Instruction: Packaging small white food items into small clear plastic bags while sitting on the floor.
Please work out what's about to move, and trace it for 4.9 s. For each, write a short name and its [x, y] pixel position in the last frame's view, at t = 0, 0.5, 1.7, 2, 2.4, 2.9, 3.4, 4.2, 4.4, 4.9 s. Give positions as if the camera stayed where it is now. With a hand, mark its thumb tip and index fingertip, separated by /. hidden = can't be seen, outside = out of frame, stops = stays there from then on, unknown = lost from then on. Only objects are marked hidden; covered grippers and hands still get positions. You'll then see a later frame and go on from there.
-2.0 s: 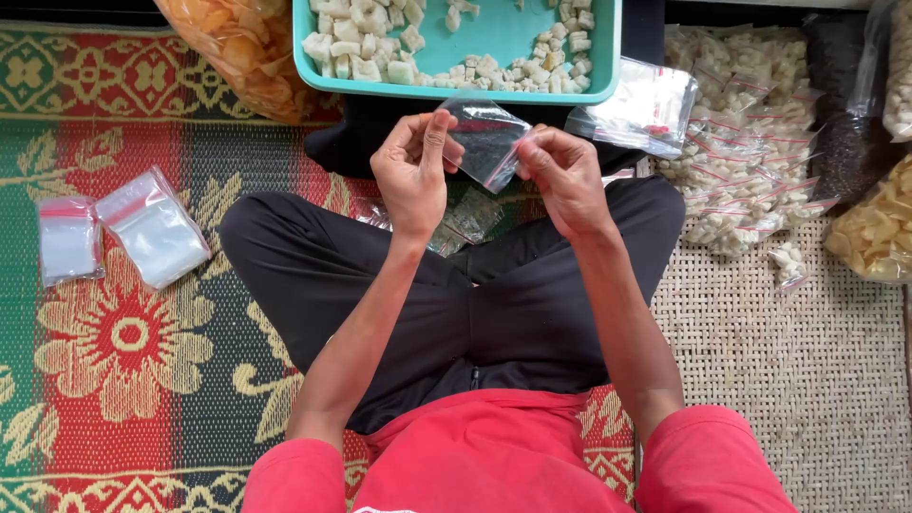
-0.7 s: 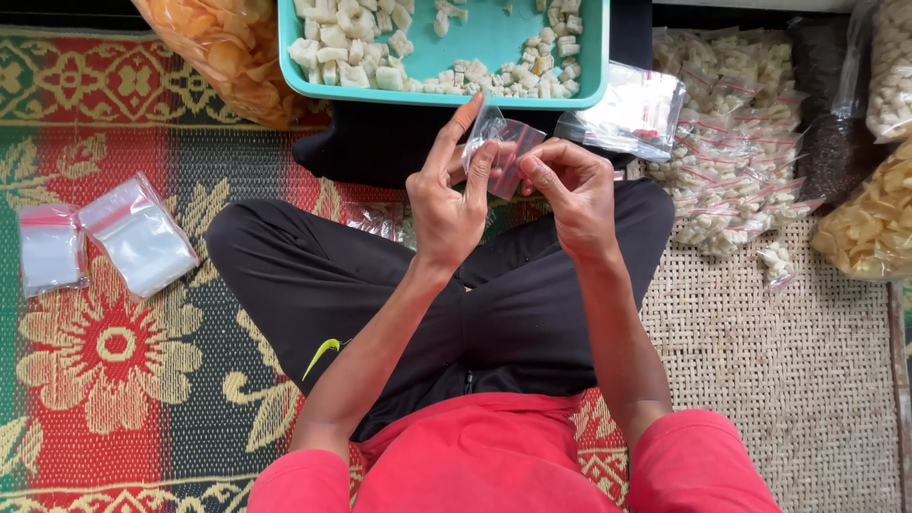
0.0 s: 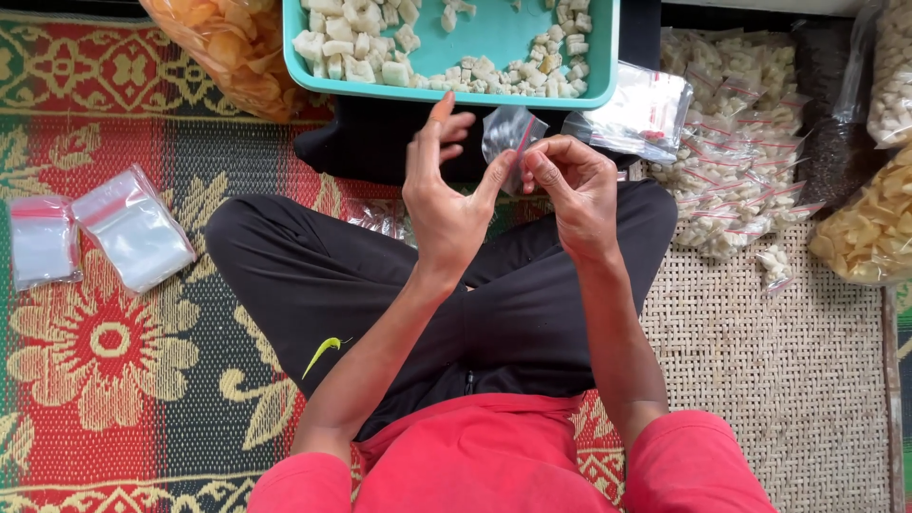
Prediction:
small clear zip bag with red seal: [512, 144] [525, 151] [560, 147] [568, 139] [561, 141] [563, 144] [545, 132] [520, 133] [521, 140] [502, 145]
left hand: [515, 159]/[455, 97] [533, 173]/[524, 158] [568, 161]/[561, 121] [554, 156]/[555, 121] [549, 155]/[549, 117] [553, 169]/[553, 118] [541, 162]/[525, 130] [525, 161]/[518, 148] [524, 154]/[513, 107] [498, 173]/[513, 104]
right hand: [532, 159]/[528, 159] [532, 159]/[526, 160] [573, 144]/[566, 147] [564, 147]/[560, 151] [564, 148]/[557, 151] [567, 150]/[560, 152] [549, 146]/[545, 151] [544, 134]/[534, 122] [532, 142]/[517, 125] [525, 145]/[514, 118]

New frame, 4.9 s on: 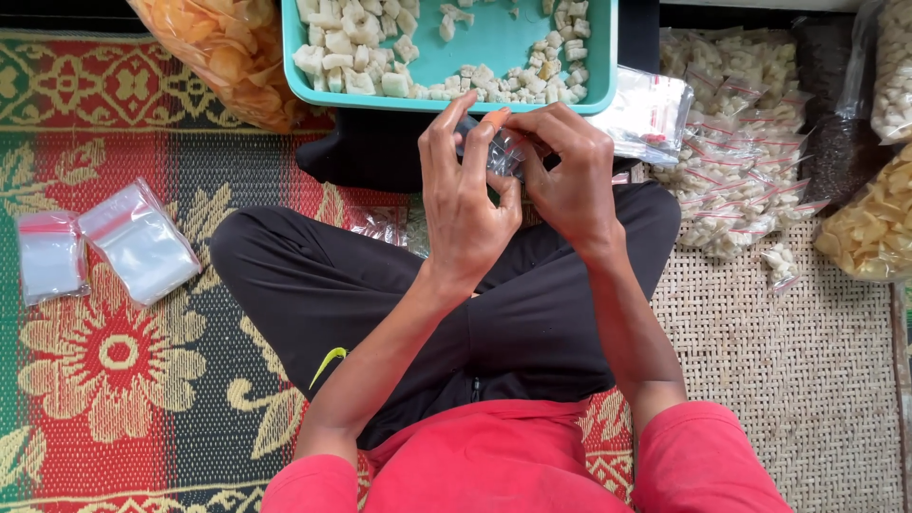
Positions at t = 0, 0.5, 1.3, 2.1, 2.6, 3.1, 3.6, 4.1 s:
small clear zip bag with red seal: [496, 150] [525, 158] [466, 124] [418, 143] [399, 126] [403, 112] outside [378, 19]
left hand: [492, 178]/[506, 110] [543, 206]/[523, 101] [479, 133]/[471, 86] [449, 172]/[432, 117] [431, 131]/[410, 92] [432, 121]/[421, 81] [395, 13]/outside [412, 30]/outside
right hand: [520, 149]/[508, 123] [537, 145]/[528, 125] [470, 150]/[457, 130] [445, 159]/[413, 137] [439, 29]/[441, 15] [395, 3]/outside [404, 20]/[400, 4] outside

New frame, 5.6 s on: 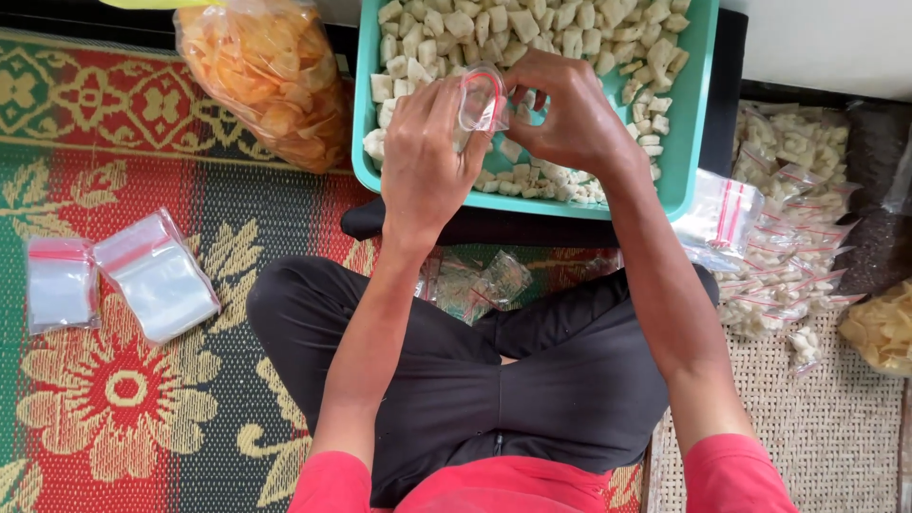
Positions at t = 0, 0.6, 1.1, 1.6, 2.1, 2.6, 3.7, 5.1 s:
small clear zip bag with red seal: [480, 104] [514, 71] [511, 65] [508, 76] [507, 79] [506, 76] [506, 78] [495, 77]
small white food cube: hidden [551, 22] [531, 53] hidden hidden hidden hidden hidden
left hand: [493, 122]/[473, 85] [510, 95]/[506, 48] [522, 93]/[507, 40] [524, 92]/[510, 57] [536, 85]/[506, 60] [539, 79]/[511, 78] [518, 97]/[501, 49] [521, 75]/[508, 59]
right hand: [507, 119]/[503, 98] [545, 43]/[550, 12] [525, 72]/[543, 44] [526, 95]/[503, 92] [545, 39]/[545, 20] [528, 80]/[526, 50] [530, 69]/[534, 60] [532, 69]/[528, 31]

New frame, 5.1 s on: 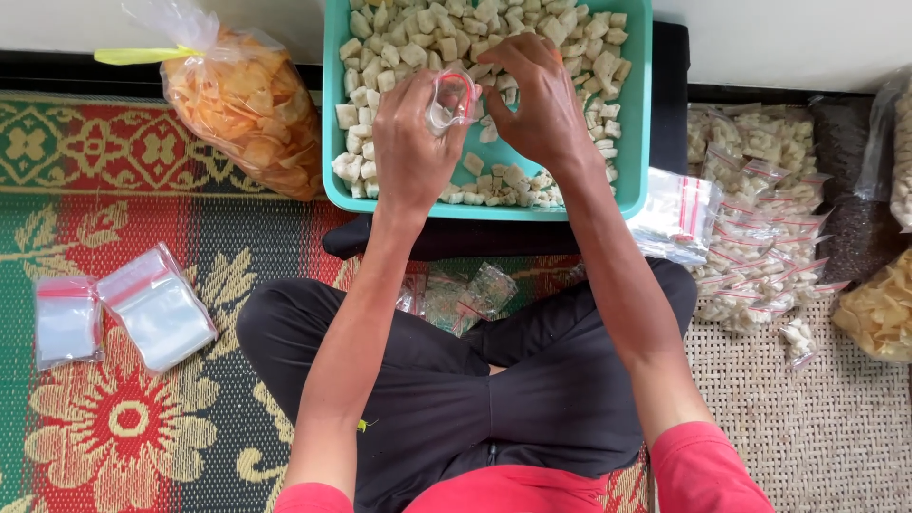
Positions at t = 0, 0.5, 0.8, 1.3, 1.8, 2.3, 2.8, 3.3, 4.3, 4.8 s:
small clear zip bag with red seal: [450, 104] [452, 107] [456, 111] [460, 116] [458, 113] [456, 106] [459, 106] [458, 109] [461, 111] [465, 117]
small white food cube: hidden hidden [488, 58] [463, 102] hidden hidden hidden hidden hidden hidden
left hand: [474, 100]/[459, 87] [475, 107]/[464, 86] [475, 121]/[457, 88] [485, 124]/[458, 91] [476, 118]/[455, 92] [481, 120]/[453, 80] [486, 114]/[459, 86] [457, 124]/[456, 85] [475, 117]/[449, 99] [480, 127]/[459, 97]
right hand: [491, 94]/[483, 61] [480, 106]/[474, 85] [500, 70]/[499, 50] [475, 112]/[483, 100] [470, 134]/[457, 103] [472, 122]/[452, 111] [473, 109]/[460, 105] [458, 135]/[460, 128] [490, 116]/[478, 79] [491, 123]/[476, 91]

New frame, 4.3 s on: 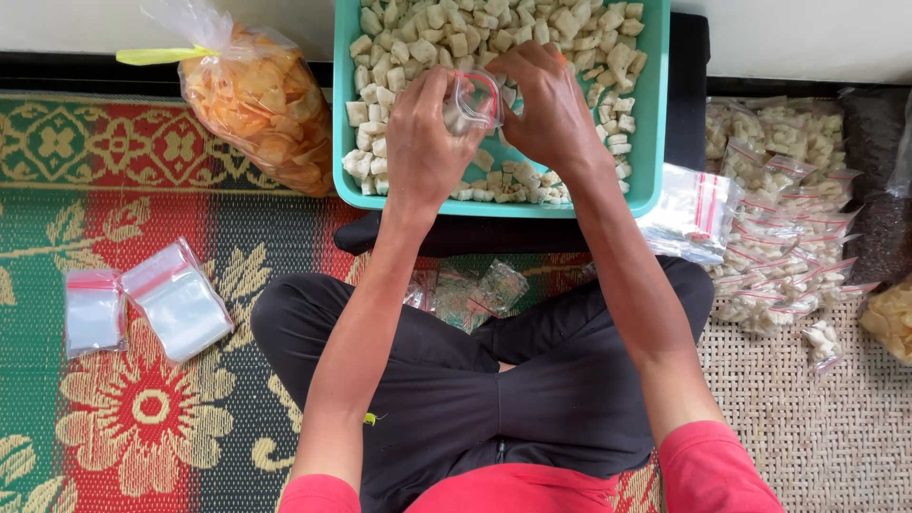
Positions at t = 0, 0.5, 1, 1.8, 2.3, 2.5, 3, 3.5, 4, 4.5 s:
small clear zip bag with red seal: [473, 104] [478, 110] [477, 108] [473, 106] [469, 105] [471, 104] [466, 106] [452, 85] [469, 98] [471, 106]
small white food cube: hidden hidden hidden [487, 85] [471, 100] hidden hidden hidden hidden hidden
left hand: [488, 110]/[462, 92] [493, 121]/[471, 90] [490, 120]/[469, 85] [496, 108]/[466, 87] [497, 114]/[468, 83] [508, 103]/[470, 87] [500, 102]/[468, 76] [475, 94]/[448, 57] [492, 107]/[466, 69] [499, 105]/[465, 78]
right hand: [504, 110]/[492, 72] [505, 116]/[490, 84] [503, 124]/[479, 87] [491, 102]/[489, 71] [486, 107]/[471, 99] [491, 106]/[489, 96] [476, 108]/[466, 96] [488, 110]/[479, 94] [485, 136]/[484, 113] [502, 68]/[509, 39]

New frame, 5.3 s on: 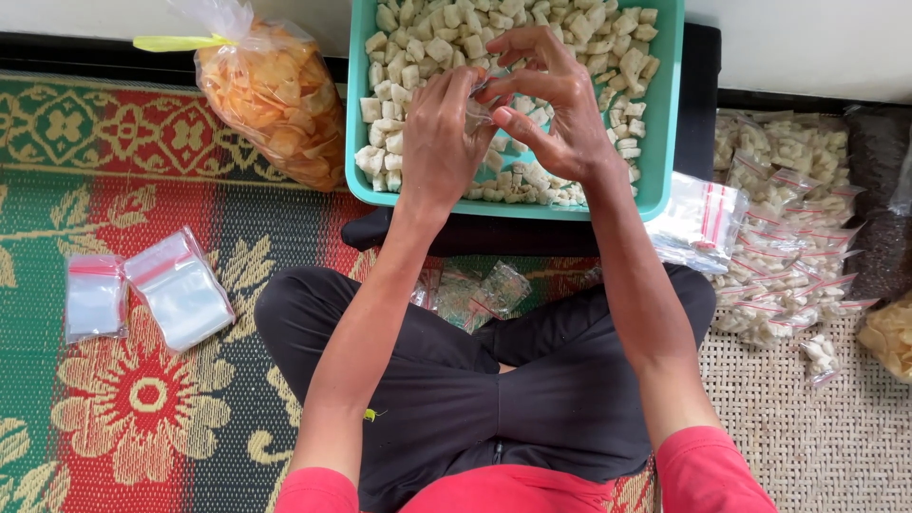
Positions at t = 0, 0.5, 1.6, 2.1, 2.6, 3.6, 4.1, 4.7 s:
left hand: [503, 117]/[483, 78] [499, 90]/[479, 67] [492, 117]/[480, 69] [503, 116]/[482, 64] [514, 114]/[484, 65] [501, 128]/[484, 61] [512, 109]/[475, 72] [489, 122]/[476, 68]
right hand: [491, 118]/[479, 103] [526, 84]/[508, 75] [510, 85]/[511, 63] [492, 112]/[497, 102] [495, 125]/[483, 106] [484, 122]/[483, 116] [485, 127]/[489, 100] [480, 140]/[476, 95]

